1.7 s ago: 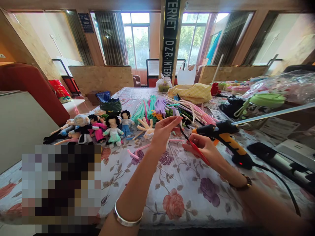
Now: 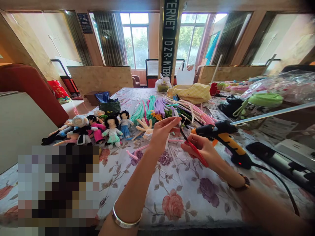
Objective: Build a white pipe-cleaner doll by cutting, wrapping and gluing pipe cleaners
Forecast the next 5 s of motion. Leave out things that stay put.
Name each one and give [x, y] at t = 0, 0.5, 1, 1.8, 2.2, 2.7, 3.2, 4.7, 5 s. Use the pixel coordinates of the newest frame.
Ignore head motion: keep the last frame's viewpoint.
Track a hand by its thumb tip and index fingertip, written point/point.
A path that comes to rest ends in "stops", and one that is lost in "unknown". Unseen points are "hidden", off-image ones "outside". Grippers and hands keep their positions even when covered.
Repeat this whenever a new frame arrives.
red-handled scissors: [192, 146] [201, 135] [202, 135] [196, 144] [192, 147] stops
short white pipe-cleaner piece: [180, 121] [184, 123] [189, 126] [184, 125] [181, 122] [179, 121] [176, 119] stops
left hand: [183, 118]/[182, 119] [186, 121]/[186, 122] [195, 128]/[192, 131] [184, 119]/[184, 122] [182, 116]/[182, 121] [181, 118]/[180, 122] stops
right hand: [181, 148]/[191, 149] [189, 136]/[193, 136] [190, 135]/[194, 133] [182, 148]/[193, 146] [180, 150]/[191, 148] stops

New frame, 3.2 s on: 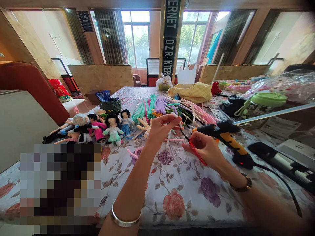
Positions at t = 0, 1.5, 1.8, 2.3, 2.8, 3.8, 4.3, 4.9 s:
red-handled scissors: [192, 146] [193, 146] [192, 146] [197, 138] [204, 136] [194, 144] stops
short white pipe-cleaner piece: [178, 118] [178, 119] [177, 118] [180, 121] [190, 131] [183, 116] stops
left hand: [185, 118]/[182, 122] [185, 119]/[182, 123] [183, 118]/[181, 122] [183, 119]/[181, 120] [194, 131]/[190, 131] [184, 118]/[185, 122] stops
right hand: [181, 147]/[192, 146] [181, 147]/[194, 147] [181, 148]/[194, 148] [188, 137]/[193, 143] [189, 140]/[195, 136] [181, 150]/[192, 147] [182, 152]/[193, 149] [183, 151]/[195, 149]

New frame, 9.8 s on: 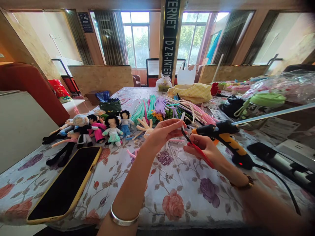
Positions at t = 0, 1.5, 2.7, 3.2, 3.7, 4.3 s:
red-handled scissors: [193, 146] [193, 146] [193, 146] [192, 147] [189, 149] [191, 162]
short white pipe-cleaner piece: [183, 119] [182, 118] [182, 118] [180, 117] [168, 115] [173, 119]
left hand: [184, 121]/[184, 124] [184, 122]/[184, 124] [184, 122]/[184, 124] [183, 121]/[183, 123] [173, 116]/[170, 118] [180, 126]/[173, 121]
right hand: [182, 151]/[195, 149] [181, 150]/[194, 149] [181, 150]/[194, 150] [181, 152]/[194, 151] [180, 146]/[189, 149] [187, 150]/[188, 152]

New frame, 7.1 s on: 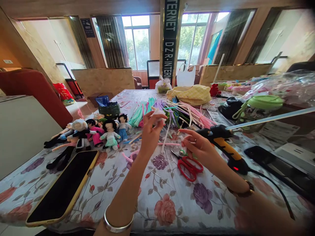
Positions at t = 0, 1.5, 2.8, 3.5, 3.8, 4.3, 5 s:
red-handled scissors: [187, 165] [187, 165] [187, 165] [182, 158] [186, 145] stops
short white pipe-cleaner piece: hidden [175, 131] [175, 128] [166, 123] [168, 122] [170, 124] [171, 125]
unfinished cream and white pipe-cleaner doll: hidden [157, 119] [155, 115] [145, 114] [147, 114] [150, 114] [151, 113]
right hand: [183, 140]/[178, 132] [182, 140]/[181, 133] [179, 146]/[183, 150] [181, 157]/[186, 163] [180, 143]/[184, 149] [179, 143]/[187, 145] [180, 144]/[188, 144]

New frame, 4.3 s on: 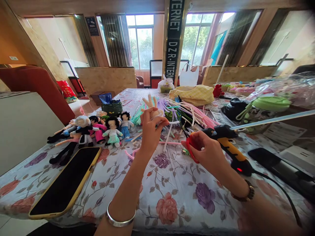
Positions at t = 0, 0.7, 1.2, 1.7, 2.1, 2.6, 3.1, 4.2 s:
red-handled scissors: [190, 144] [190, 144] [189, 144] [188, 146] [187, 147] [185, 148] [184, 149] [180, 149]
short white pipe-cleaner piece: [174, 123] [174, 124] [174, 124] [172, 125] [171, 128] [170, 130] [171, 130] [170, 127]
unfinished cream and white pipe-cleaner doll: [154, 111] [155, 111] [154, 111] [155, 113] [155, 115] stops
left hand: [168, 121]/[168, 122] [168, 122]/[169, 122] [168, 122]/[168, 122] [166, 121]/[167, 123] [166, 125]/[167, 126] [165, 126]/[166, 127] [166, 127]/[168, 128] [165, 124]/[166, 125]
right hand: [182, 142]/[191, 144] [183, 142]/[191, 143] [183, 142]/[190, 143] [180, 144]/[184, 152] [182, 143]/[187, 156] [181, 146]/[186, 158] [178, 152]/[185, 159] [177, 148]/[178, 155]

